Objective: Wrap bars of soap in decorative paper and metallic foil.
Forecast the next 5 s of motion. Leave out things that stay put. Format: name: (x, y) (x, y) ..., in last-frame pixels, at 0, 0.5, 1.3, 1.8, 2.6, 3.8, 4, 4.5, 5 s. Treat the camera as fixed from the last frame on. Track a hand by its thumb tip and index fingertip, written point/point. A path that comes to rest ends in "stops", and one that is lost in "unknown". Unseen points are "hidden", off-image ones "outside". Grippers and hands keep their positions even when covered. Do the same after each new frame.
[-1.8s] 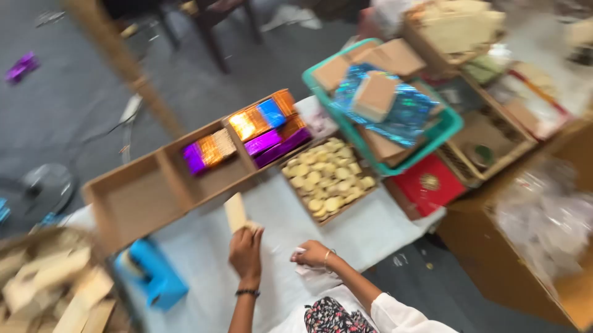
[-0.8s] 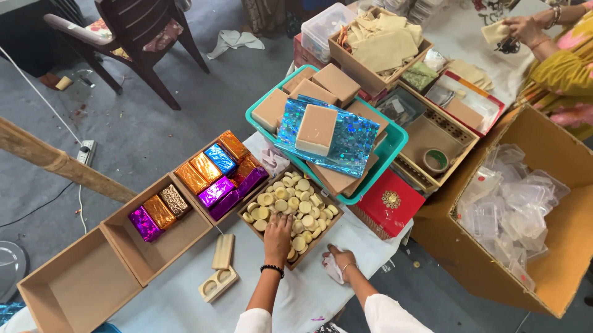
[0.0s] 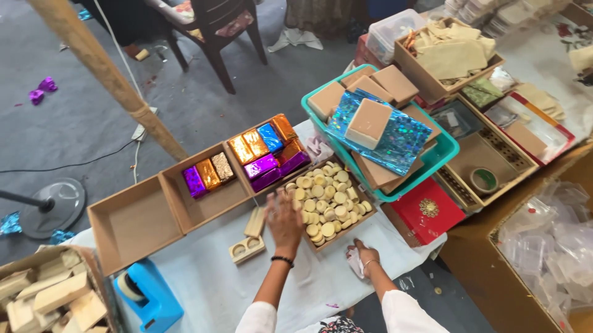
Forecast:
wooden two-well box with swivel lid: (248, 246) (250, 266) (242, 273) (242, 269) (247, 261) (253, 255) (241, 263) (254, 253) (249, 245)
small pale pink cloth: (355, 262) (320, 284) (245, 233) (250, 264) (246, 270) (244, 275) (238, 289) (253, 276) (256, 253)
left hand: (299, 208)/(289, 191) (246, 281)/(244, 272) (255, 296)/(245, 274) (256, 298)/(249, 278) (258, 299)/(251, 275) (268, 301)/(254, 283) (271, 308)/(254, 293) (276, 308)/(254, 286) (263, 286)/(247, 265)
right hand: (354, 239)/(351, 245) (318, 268)/(316, 273) (239, 257)/(236, 227) (254, 270)/(248, 267) (253, 269)/(250, 265) (251, 274)/(253, 271) (241, 287)/(244, 285) (255, 273)/(257, 273) (258, 259)/(264, 256)

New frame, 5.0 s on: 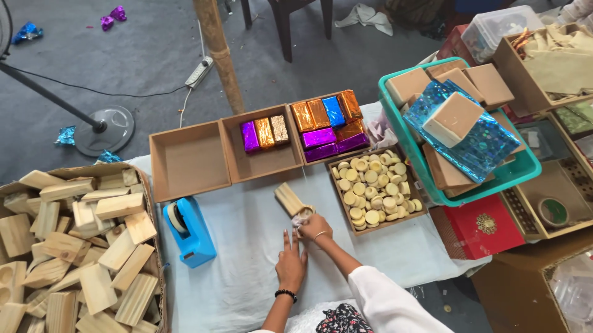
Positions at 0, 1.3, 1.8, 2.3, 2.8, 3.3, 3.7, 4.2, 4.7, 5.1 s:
left hand: (304, 253)/(293, 229) (298, 238)/(292, 230) (301, 240)/(293, 227) (298, 242)/(293, 231) (296, 251)/(293, 234) (298, 254)/(293, 233) stops
right hand: (301, 226)/(306, 225) (295, 232)/(294, 227) (299, 223)/(300, 223) (299, 244)/(298, 224) (294, 227)/(298, 229) (298, 229)/(302, 228) (297, 225)/(303, 221) (296, 231)/(297, 227) (297, 227)/(301, 227) (298, 232)/(302, 226)

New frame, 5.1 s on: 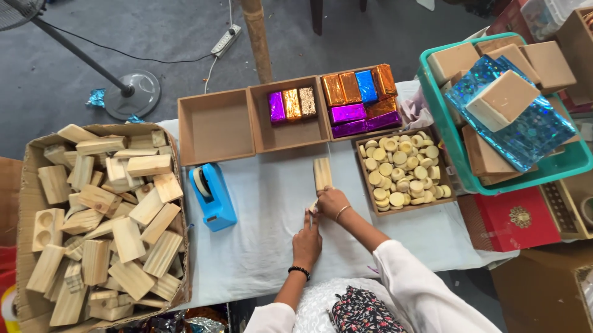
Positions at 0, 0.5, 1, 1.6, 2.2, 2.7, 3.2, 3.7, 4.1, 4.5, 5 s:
wooden two-well box with swivel lid: (321, 191) (324, 194) (324, 194) (322, 200) (320, 204) (329, 195) (333, 187) (338, 221) (314, 192) (308, 193) (307, 193)
small pale pink cloth: (316, 206) (318, 203) (318, 204) (329, 197) (324, 198) (356, 181) (349, 189) (342, 196) (392, 237) (404, 227) (403, 228)
left hand: (315, 235)/(314, 210) (316, 236)/(314, 210) (316, 235)/(314, 210) (321, 227)/(318, 213) (324, 225)/(321, 219) (332, 209)/(322, 202) (316, 211)/(328, 201) (332, 232)/(337, 237) (316, 210)/(309, 204) (321, 204)/(311, 192) (403, 202)/(401, 186)
right hand: (319, 210)/(323, 205) (319, 203)/(324, 206) (317, 208)/(322, 208) (337, 190)/(342, 192) (329, 196)/(332, 193) (367, 189)/(370, 197) (318, 206)/(319, 201) (347, 187)/(345, 204) (391, 225)/(386, 228) (412, 212)/(404, 217) (414, 211)/(404, 218)

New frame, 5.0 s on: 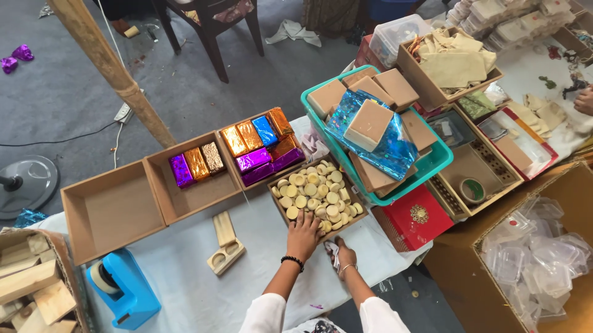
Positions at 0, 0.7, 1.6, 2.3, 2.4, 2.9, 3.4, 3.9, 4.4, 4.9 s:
small pale pink cloth: (333, 254) (329, 251) (328, 252) (331, 250) (333, 248) (300, 270) (273, 265) (270, 252) (266, 253) (258, 249)
small round wooden cap: hidden hidden hidden hidden hidden (243, 273) (243, 273) (242, 274) (239, 264) (257, 258)
left hand: (323, 232)/(318, 217) (315, 211)/(314, 200) (300, 180)/(305, 182) (319, 195)/(321, 193) (321, 200)/(321, 198) (240, 285)/(230, 271) (235, 280)/(225, 273) (249, 273)/(234, 271) (242, 264)/(234, 261) (259, 265)/(254, 255)
right hand: (338, 236)/(331, 244) (335, 233)/(327, 246) (333, 233)/(325, 246) (337, 233)/(329, 247) (339, 231)/(331, 245) (302, 252)/(297, 257) (281, 254)/(289, 254) (278, 251)/(281, 248) (275, 247)/(276, 243) (264, 259)/(264, 250)

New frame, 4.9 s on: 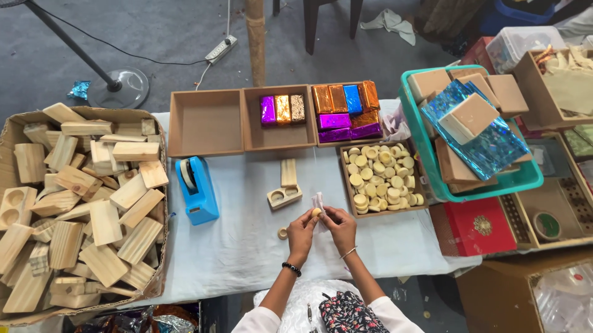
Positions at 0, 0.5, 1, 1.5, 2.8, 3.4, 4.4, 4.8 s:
small pale pink cloth: (320, 203) (321, 232) (318, 221) (316, 219) (309, 220) (307, 207) (303, 220) (300, 217)
small round wooden cap: (316, 212) (317, 222) (315, 216) (316, 216) (311, 214) (306, 211) (304, 216) (302, 215)
left hand: (317, 218)/(313, 208) (319, 228)/(317, 219) (316, 219)/(313, 210) (316, 219)/(313, 212) (309, 217)/(307, 211) (307, 215)/(305, 207) (304, 218)/(302, 212) (302, 218)/(300, 211)
right hand: (323, 214)/(324, 206) (322, 227)/(322, 216) (320, 217)/(319, 207) (319, 217)/(319, 209) (314, 216)/(314, 210) (311, 213)/(311, 204) (309, 216)/(305, 214) (306, 215)/(305, 210)

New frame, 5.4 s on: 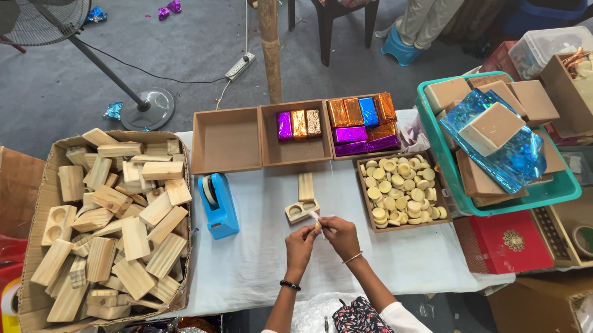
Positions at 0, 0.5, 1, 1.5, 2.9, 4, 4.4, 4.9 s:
small pale pink cloth: (316, 219) (317, 225) (317, 227) (319, 226) (338, 220) (319, 221) stops
small round wooden cap: (318, 226) (317, 224) (321, 221) (320, 225) (335, 224) hidden hidden hidden
left hand: (317, 229)/(317, 223) (315, 230)/(314, 223) (318, 229)/(316, 221) (319, 230)/(317, 222) (317, 236)/(308, 218) (309, 249)/(306, 232) (313, 243)/(305, 222) (305, 247)/(296, 222)
right hand: (322, 226)/(319, 218) (322, 226)/(321, 218) (325, 223)/(322, 218) (325, 226)/(324, 218) (340, 221)/(341, 216) (313, 206)/(311, 205) (317, 209)/(319, 207) (326, 212)/(324, 208)

